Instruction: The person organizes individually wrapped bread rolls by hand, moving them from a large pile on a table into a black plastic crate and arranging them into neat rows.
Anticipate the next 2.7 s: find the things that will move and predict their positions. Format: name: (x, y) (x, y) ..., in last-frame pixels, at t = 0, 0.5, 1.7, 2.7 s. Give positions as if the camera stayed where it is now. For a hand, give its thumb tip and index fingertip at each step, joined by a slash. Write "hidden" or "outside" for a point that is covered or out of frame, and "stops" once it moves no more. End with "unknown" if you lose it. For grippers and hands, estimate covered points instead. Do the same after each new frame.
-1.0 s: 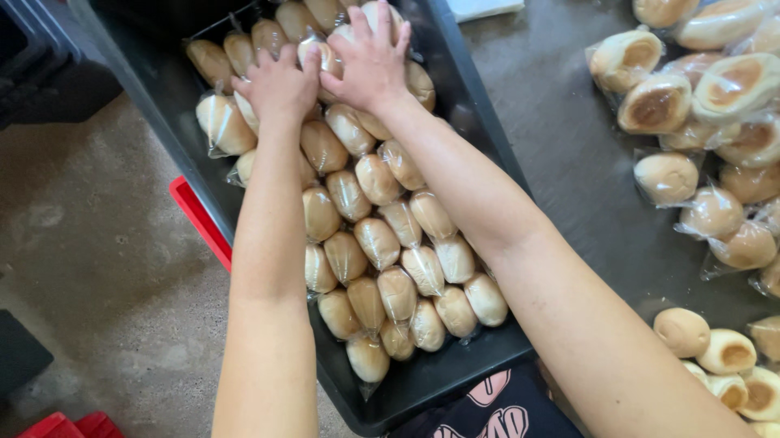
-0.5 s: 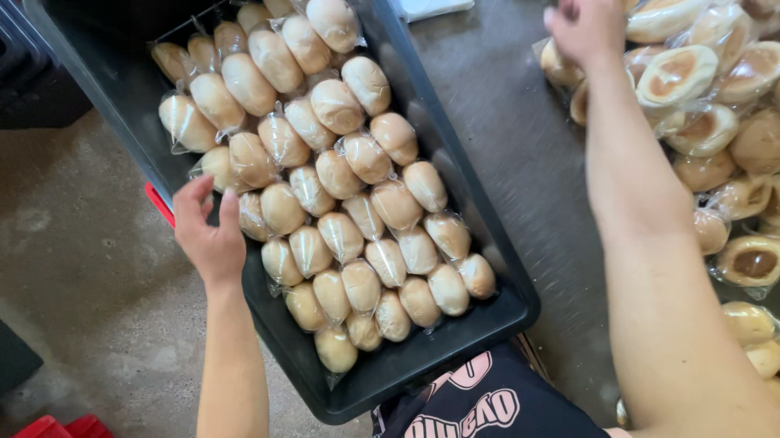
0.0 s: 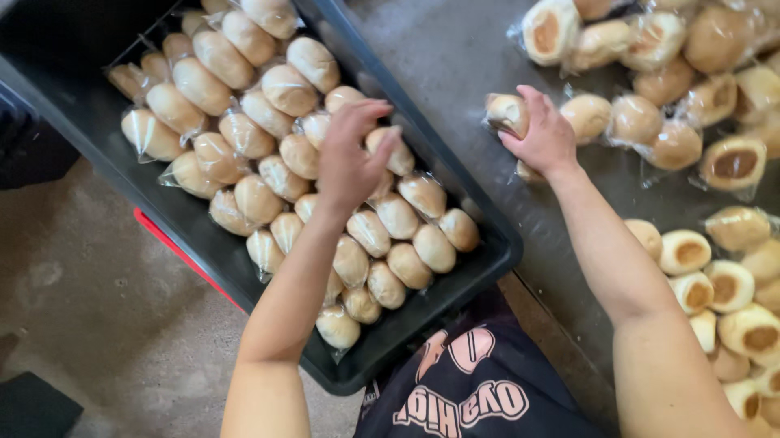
wrapped pale roll with toasted base: (507, 114) (556, 174) (602, 164) (565, 162)
wrapped golden bread roll: (531, 165) (590, 212) (638, 189) (626, 186)
wrapped pale round bread roll: (585, 118) (585, 118) (585, 118) (609, 87)
left hand: (392, 132)/(382, 112) (551, 170)/(533, 143) (565, 203)/(590, 153) (592, 198)/(576, 157)
right hand: (503, 135)/(526, 92) (539, 204)/(576, 163) (599, 185)/(607, 167) (635, 91)/(642, 63)

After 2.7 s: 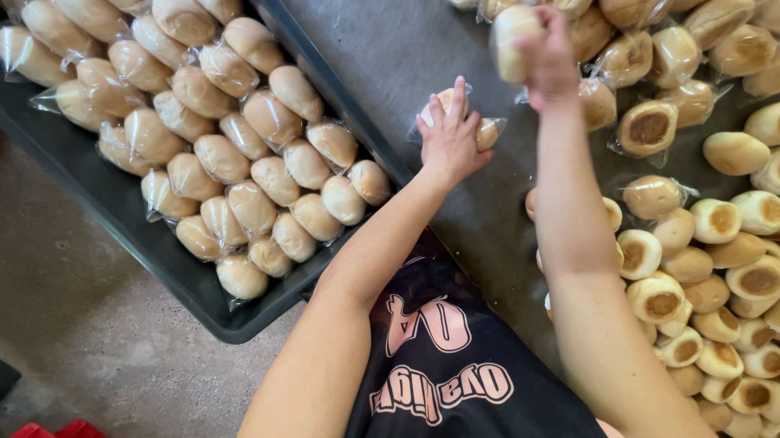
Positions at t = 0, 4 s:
wrapped pale roll with toasted base: (441, 112) outside
wrapped golden bread roll: (483, 133) outside
wrapped pale round bread roll: (517, 43) outside
left hand: (490, 159)/(475, 114) outside
right hand: (523, 39)/(535, 10) outside

